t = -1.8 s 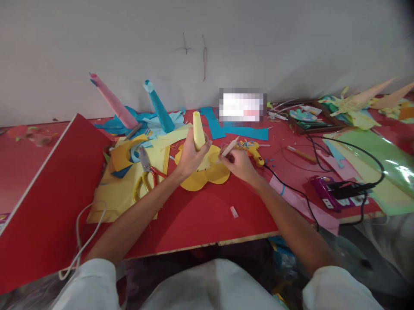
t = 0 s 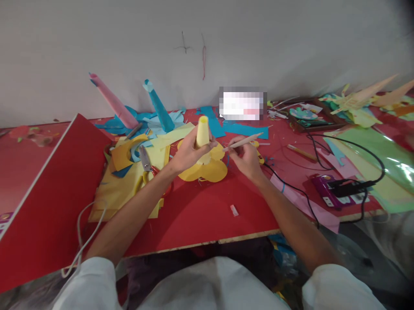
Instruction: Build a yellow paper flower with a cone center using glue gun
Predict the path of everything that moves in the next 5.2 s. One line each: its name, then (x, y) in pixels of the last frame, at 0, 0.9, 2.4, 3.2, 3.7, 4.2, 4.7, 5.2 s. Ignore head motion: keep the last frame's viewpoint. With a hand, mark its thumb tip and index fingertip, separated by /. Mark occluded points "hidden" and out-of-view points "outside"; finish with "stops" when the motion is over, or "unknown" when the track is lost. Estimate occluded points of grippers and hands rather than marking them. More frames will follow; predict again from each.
beige craft knife: (244, 141) (231, 149) (222, 153) (237, 143) (219, 158) (231, 147) (236, 146) (222, 153)
left hand: (218, 145)/(211, 139) (216, 142)/(207, 142) (221, 148)/(212, 143) (216, 137)/(205, 130) (219, 146)/(209, 143) (223, 146)/(212, 141) (220, 144)/(214, 145) (221, 144)/(213, 146)
right hand: (228, 147)/(230, 149) (220, 155)/(219, 156) (215, 159)/(219, 162) (227, 146)/(228, 149) (212, 164)/(218, 167) (219, 153)/(223, 157) (222, 152)/(225, 154) (215, 157)/(216, 160)

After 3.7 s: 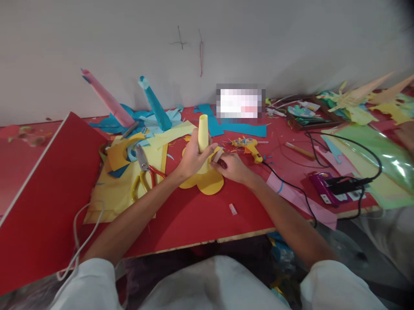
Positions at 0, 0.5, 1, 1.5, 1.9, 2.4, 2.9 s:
beige craft knife: (217, 157) (230, 145) (234, 144) (220, 152) (227, 147) (242, 140) (222, 152)
left hand: (217, 145)/(207, 141) (221, 144)/(211, 140) (219, 142)/(213, 143) (219, 142)/(211, 145) (215, 139)/(210, 137) (219, 144)/(215, 135) (220, 144)/(221, 130)
right hand: (210, 163)/(216, 166) (217, 152)/(221, 155) (221, 150)/(224, 152) (213, 156)/(214, 158) (216, 151)/(217, 153) (230, 142)/(229, 143) (213, 158)/(216, 161)

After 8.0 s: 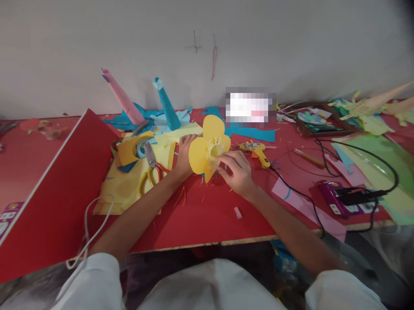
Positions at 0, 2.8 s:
yellow paper flower with cone: (210, 148) (214, 157)
right hand: (216, 166)/(213, 161) (232, 157)/(229, 150)

